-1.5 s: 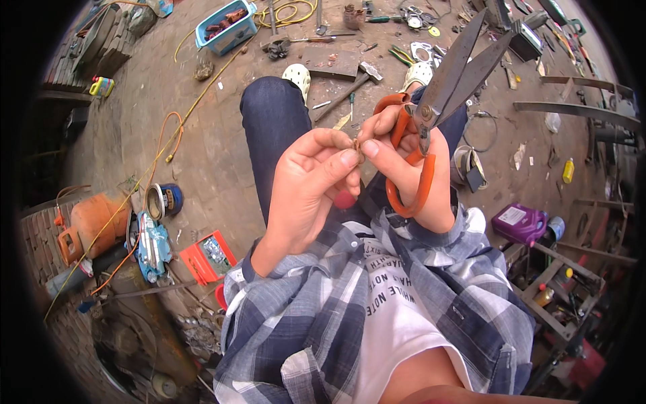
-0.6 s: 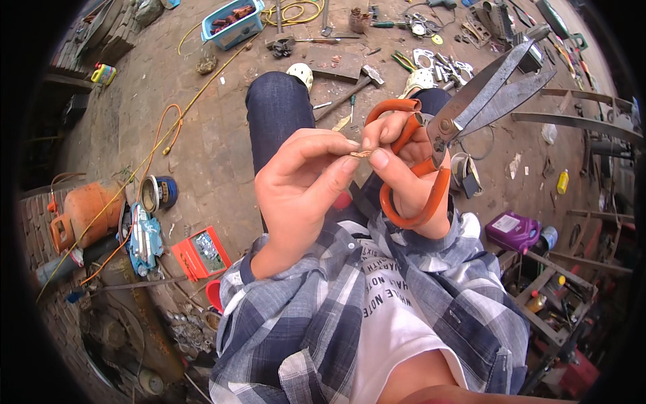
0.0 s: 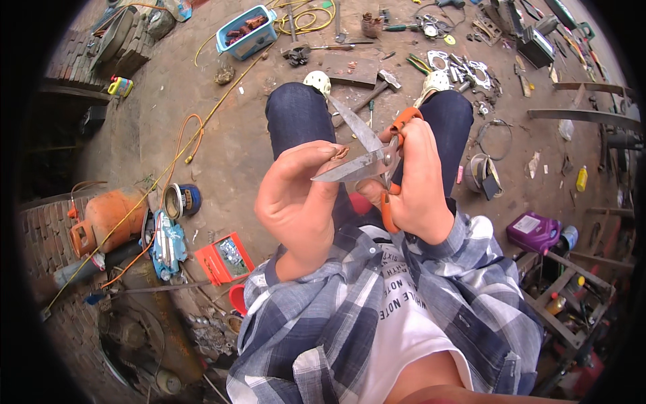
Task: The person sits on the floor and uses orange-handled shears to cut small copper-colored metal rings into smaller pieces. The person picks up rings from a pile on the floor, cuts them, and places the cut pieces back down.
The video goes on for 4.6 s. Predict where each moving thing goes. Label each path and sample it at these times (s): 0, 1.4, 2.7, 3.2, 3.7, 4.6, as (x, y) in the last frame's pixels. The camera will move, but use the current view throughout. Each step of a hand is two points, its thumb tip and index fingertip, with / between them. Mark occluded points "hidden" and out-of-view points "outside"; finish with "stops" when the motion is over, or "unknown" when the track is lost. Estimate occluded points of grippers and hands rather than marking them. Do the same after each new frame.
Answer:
orange-handled shears: (385, 159) (361, 154) (356, 150) (353, 151) (351, 155) (369, 143)
small copper ring: (341, 153) (330, 140) (326, 136) (321, 136) stops
left hand: (338, 173)/(319, 150) (323, 161)/(315, 150) (317, 150)/(310, 135) (315, 152)/(307, 140) (315, 155)/(308, 147) (309, 141)/(306, 131)
right hand: (356, 188)/(392, 139) (340, 179)/(372, 140) (339, 178)/(371, 138) (337, 177)/(368, 140) (333, 180)/(364, 152) (344, 166)/(363, 139)

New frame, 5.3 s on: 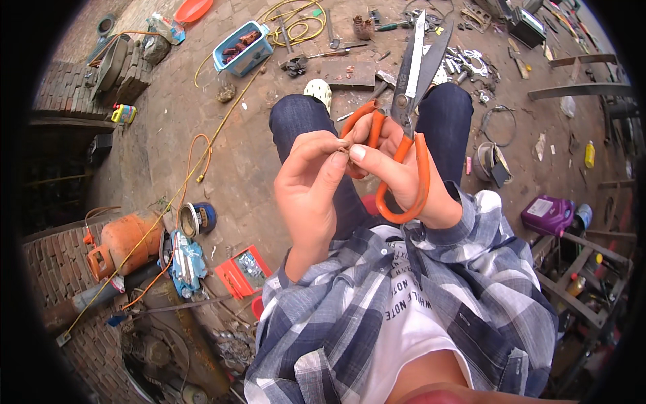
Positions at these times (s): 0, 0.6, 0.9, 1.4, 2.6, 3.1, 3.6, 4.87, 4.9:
orange-handled shears: (403, 109) (359, 152) (357, 148) (354, 146) (347, 156) (345, 158) (347, 164) (347, 155) (347, 155)
small copper ring: (345, 148) (319, 148) hidden hidden hidden hidden hidden hidden hidden
left hand: (340, 157)/(339, 144) (315, 157)/(306, 139) (317, 155)/(309, 143) (314, 155)/(308, 143) (312, 164)/(294, 147) (313, 173)/(298, 150) (313, 164)/(299, 148) stops
right hand: (357, 153)/(357, 146) (349, 177)/(372, 133) (346, 174)/(374, 136) (345, 171)/(372, 133) (336, 181)/(360, 144) (339, 185)/(359, 143) (338, 193)/(357, 158) (338, 186)/(361, 142) (338, 185)/(361, 141)

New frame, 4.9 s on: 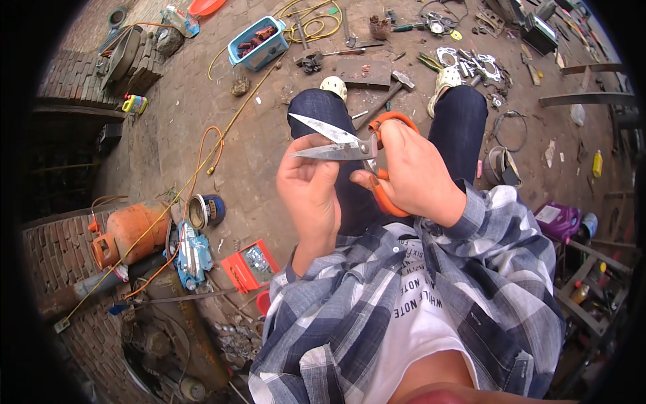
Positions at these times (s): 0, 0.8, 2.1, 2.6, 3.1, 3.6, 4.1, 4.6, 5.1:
orange-handled shears: (367, 148) (368, 151) (417, 105) (423, 114) (454, 116) (457, 130) (456, 131) (446, 121) (451, 132)
small copper ring: hidden hidden (367, 143) (377, 149) (393, 151) (390, 154) (386, 155) (381, 151) (380, 154)
left hand: (334, 155)/(321, 139) (331, 157)/(324, 139) (360, 153)/(353, 141) (370, 153)/(358, 139) (386, 165)/(379, 150) (375, 167)/(372, 156) (377, 168)/(378, 153) (374, 162)/(376, 150) (370, 164)/(373, 151)
right hand: (357, 178)/(382, 136) (358, 183)/(381, 138) (377, 146)/(373, 135) (387, 152)/(385, 146) (403, 150)/(395, 147) (397, 157)/(392, 143) (396, 158)/(391, 153) (394, 155)/(390, 152) (391, 162)/(388, 153)

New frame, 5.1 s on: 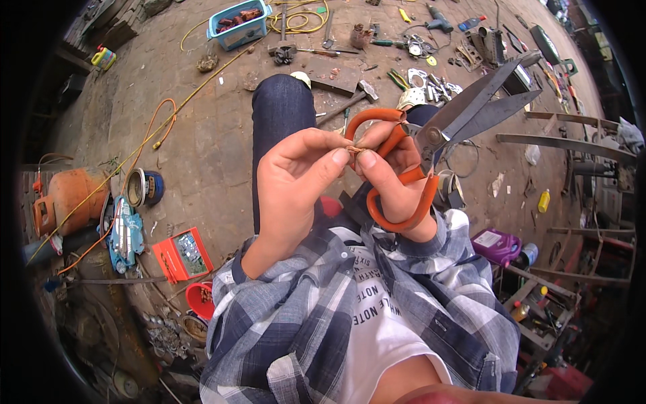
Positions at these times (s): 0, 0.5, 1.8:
orange-handled shears: (430, 140) (417, 129) (373, 154)
small copper ring: (353, 148) (349, 146) (292, 121)
left hand: (341, 156)/(346, 144) (340, 153)/(344, 146) (287, 131)/(285, 114)
right hand: (364, 158)/(360, 150) (358, 154)/(354, 150) (357, 178)/(381, 143)

